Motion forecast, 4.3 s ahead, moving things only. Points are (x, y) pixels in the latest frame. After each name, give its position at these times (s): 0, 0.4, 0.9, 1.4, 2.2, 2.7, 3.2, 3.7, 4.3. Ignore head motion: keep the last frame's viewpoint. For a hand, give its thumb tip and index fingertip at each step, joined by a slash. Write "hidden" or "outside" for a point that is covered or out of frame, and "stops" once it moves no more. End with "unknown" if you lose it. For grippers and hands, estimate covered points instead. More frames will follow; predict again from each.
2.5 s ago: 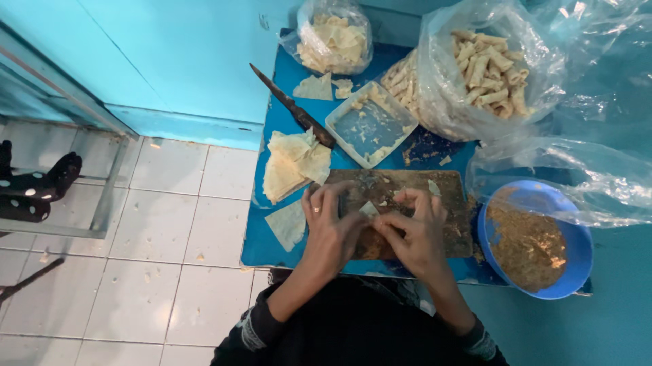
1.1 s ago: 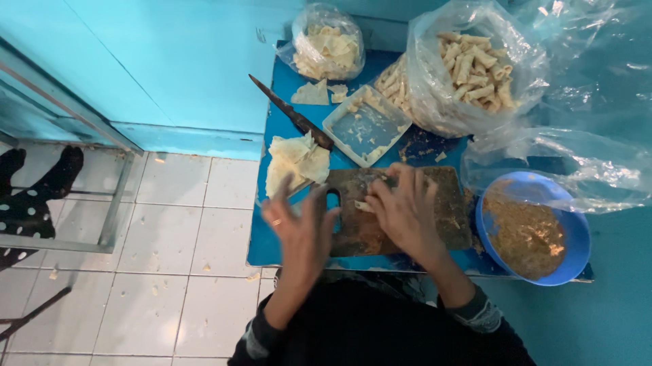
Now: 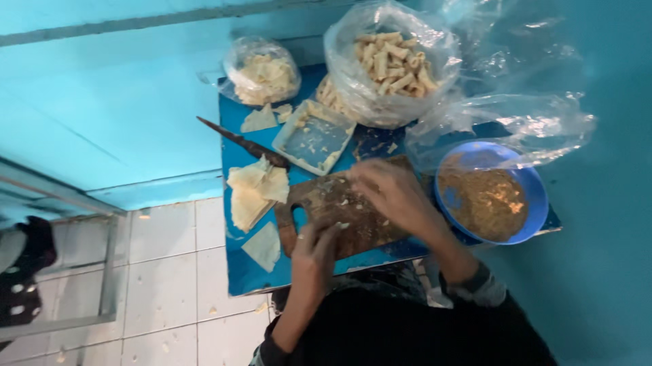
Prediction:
dark-handled knife: (246, 144) (228, 142) (228, 125) (365, 217) (377, 264) (373, 269) (370, 269) (370, 248) (363, 244)
small rolled pastry wrapper: (342, 225) (332, 226) (329, 227) (326, 229) (323, 227) (320, 227) (317, 228) (313, 238) (314, 245)
left hand: (330, 237)/(335, 222) (327, 234)/(323, 216) (326, 238)/(319, 226) (324, 238)/(318, 223) (322, 233)/(316, 224) (318, 235)/(314, 227) (317, 239)/(312, 231) (314, 248)/(313, 227) (285, 257)/(303, 221)
right hand: (353, 190)/(351, 179) (245, 150)/(238, 139) (238, 130)/(233, 113) (382, 250)/(377, 216) (395, 286)/(385, 253) (393, 295)/(381, 264) (392, 300)/(383, 265) (399, 279)/(393, 249) (396, 280)/(391, 249)

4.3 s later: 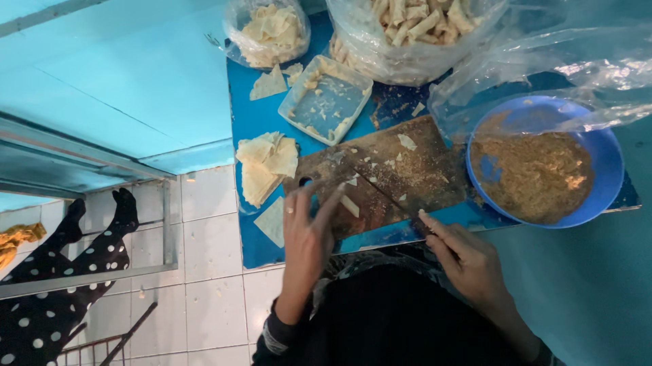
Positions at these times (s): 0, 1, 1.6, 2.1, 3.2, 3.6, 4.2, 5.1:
dark-handled knife: (397, 205) (399, 243) (438, 244) (309, 100) (473, 136) (458, 111) (468, 116) (468, 116)
small rolled pastry wrapper: (349, 206) (350, 210) (340, 210) (280, 216) (278, 216) (297, 214) hidden hidden
stack of pastry wrappers: (258, 183) (258, 183) (258, 183) (258, 183) (258, 183) (258, 183) (258, 183) (235, 190)
left hand: (324, 217)/(339, 185) (350, 217)/(345, 210) (341, 220)/(338, 214) (282, 225)/(273, 210) (277, 224)/(273, 216) (296, 224)/(294, 214) (400, 4)/outside (245, 239)/(234, 232)
right hand: (427, 240)/(424, 211) (418, 266)/(409, 235) (458, 262)/(446, 225) (355, 122)/(329, 78) (515, 144)/(500, 116) (486, 98)/(478, 74) (534, 185)/(507, 143) (239, 208)/(229, 203)

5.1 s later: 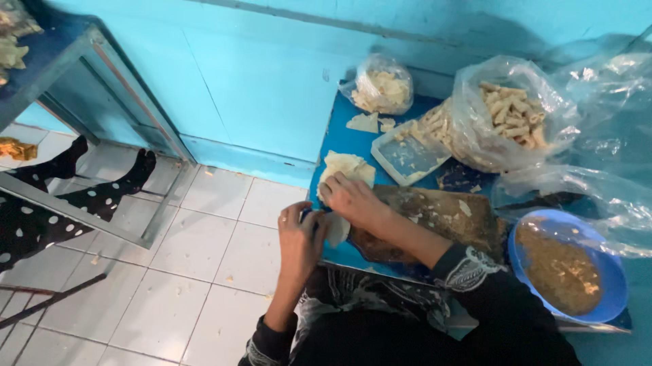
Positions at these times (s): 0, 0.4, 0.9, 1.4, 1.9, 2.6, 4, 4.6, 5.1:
stack of pastry wrappers: (334, 181) (371, 152) (381, 211) (396, 219) (374, 221) (318, 217) stops
pale pastry wrapper: hidden hidden hidden hidden (442, 229) (419, 235) (399, 238) stops
left hand: (326, 224)/(320, 213) (329, 216)/(322, 207) (363, 210)/(378, 210) (387, 224)/(398, 218) (371, 226)/(368, 211) (402, 259)/(395, 228) (381, 258)/(385, 241) (388, 251)/(385, 239) (387, 251)/(385, 239)
right hand: (331, 196)/(326, 189) (379, 145)/(373, 123) (418, 230)/(402, 215) (421, 228)/(419, 222) (460, 235)/(451, 226) (424, 248)/(435, 225) (407, 193)/(404, 184) (415, 188)/(414, 179) (422, 203)/(407, 189)

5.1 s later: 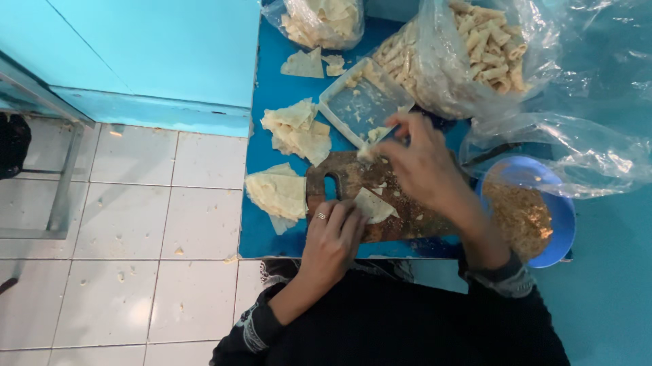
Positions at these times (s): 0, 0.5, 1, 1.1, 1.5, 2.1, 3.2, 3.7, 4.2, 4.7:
left hand: (362, 222)/(358, 210) (360, 225)/(359, 208) (362, 222)/(359, 215) (362, 224)/(359, 215) (361, 222)/(357, 210) (362, 224)/(358, 215) (363, 231)/(360, 221) (355, 230)/(344, 213) (349, 222)/(344, 220) (368, 226)/(371, 217)
right hand: (394, 163)/(377, 149) (392, 215)/(368, 197) (397, 161)/(373, 140) (399, 174)/(377, 160) (384, 217)/(364, 198) (392, 159)/(383, 148) (535, 222)/(519, 188) (519, 237)/(516, 216) (372, 224)/(365, 208) (395, 214)/(400, 202)

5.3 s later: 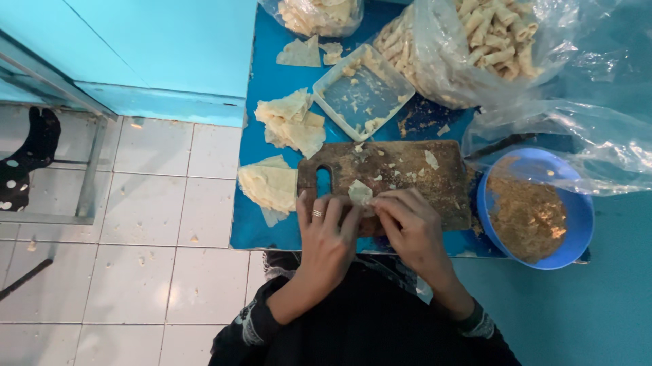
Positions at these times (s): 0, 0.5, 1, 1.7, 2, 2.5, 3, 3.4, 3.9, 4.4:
stack of pastry wrappers: (269, 185) (269, 185) (269, 185) (269, 185) (269, 185) (269, 185) (269, 185) (269, 181) (253, 172) (257, 181)
pale pastry wrapper: (360, 194) (358, 193) (357, 190) (358, 193) (360, 189) (356, 185) (412, 138) hidden hidden hidden
left hand: (353, 225)/(356, 206) (362, 220)/(353, 205) (354, 210)/(352, 199) (353, 201)/(349, 194) (349, 205)/(351, 190) (310, 208)/(308, 187) (263, 187)/(241, 166) (266, 186)/(255, 180) (278, 188)/(277, 178) (345, 207)/(336, 190)
right hand: (378, 209)/(374, 200) (372, 208)/(371, 200) (370, 205)/(370, 194) (364, 202)/(367, 194) (364, 200)/(369, 185) (364, 183)/(362, 178) (423, 146)/(429, 140) (525, 25)/outside (289, 189)/(287, 170) (365, 186)/(360, 184)

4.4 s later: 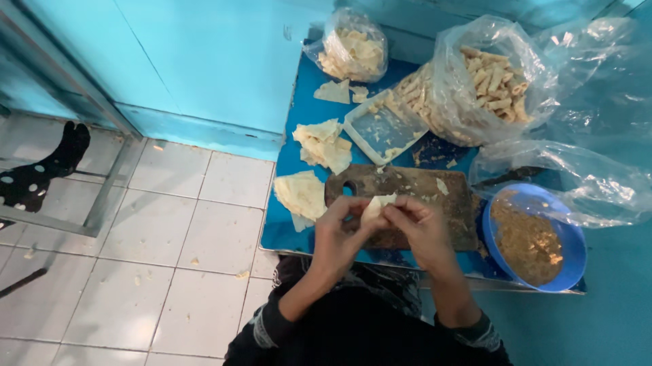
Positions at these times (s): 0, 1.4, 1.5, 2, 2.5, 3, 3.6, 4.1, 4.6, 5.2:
pale pastry wrapper: (377, 207) (358, 196) (356, 198) (385, 211) (396, 216) (393, 214) (386, 213) (390, 209) stops
triangular pastry wrapper piece: hidden (317, 237) (317, 237) (318, 229) (327, 214) (327, 214) (332, 202) (362, 224) (392, 233) (396, 223)
left hand: (376, 221)/(368, 206) (304, 226)/(294, 215) (305, 232)/(291, 221) (307, 234)/(303, 230) (387, 226)/(383, 199) (381, 230)/(385, 205) (340, 214)/(338, 192) (351, 221)/(346, 215) (373, 235)/(372, 220) (378, 248)/(383, 226)
right hand: (390, 208)/(385, 206) (359, 189)/(360, 173) (356, 189)/(358, 180) (408, 203)/(411, 192) (423, 225)/(421, 218) (399, 228)/(406, 221) (410, 214)/(410, 204) (401, 237)/(412, 202) (402, 234)/(410, 209) (405, 210)/(406, 174)

